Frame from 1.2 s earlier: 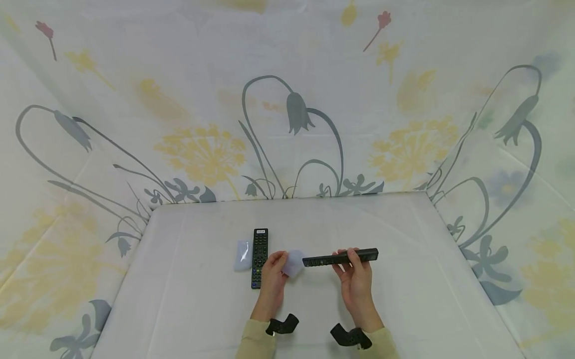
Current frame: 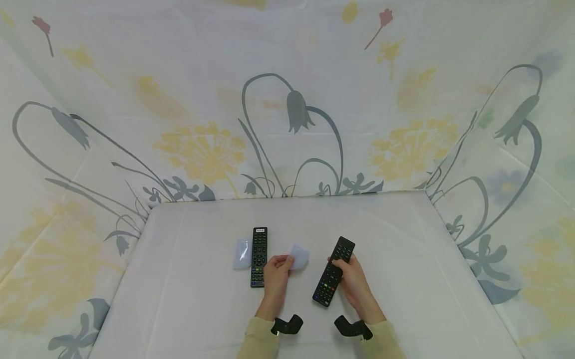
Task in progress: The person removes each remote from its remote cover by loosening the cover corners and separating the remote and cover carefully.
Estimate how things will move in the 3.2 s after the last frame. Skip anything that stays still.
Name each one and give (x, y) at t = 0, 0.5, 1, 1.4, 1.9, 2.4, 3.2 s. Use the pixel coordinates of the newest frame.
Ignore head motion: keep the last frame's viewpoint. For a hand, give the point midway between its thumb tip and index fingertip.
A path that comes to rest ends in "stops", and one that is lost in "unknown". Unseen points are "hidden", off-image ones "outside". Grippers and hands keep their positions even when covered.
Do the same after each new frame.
black remote control: (333, 271) (333, 266) (330, 260) (325, 256) (322, 254) stops
right hand: (338, 253) (337, 249) (337, 244) (332, 242) (326, 241) (327, 243) (337, 242)

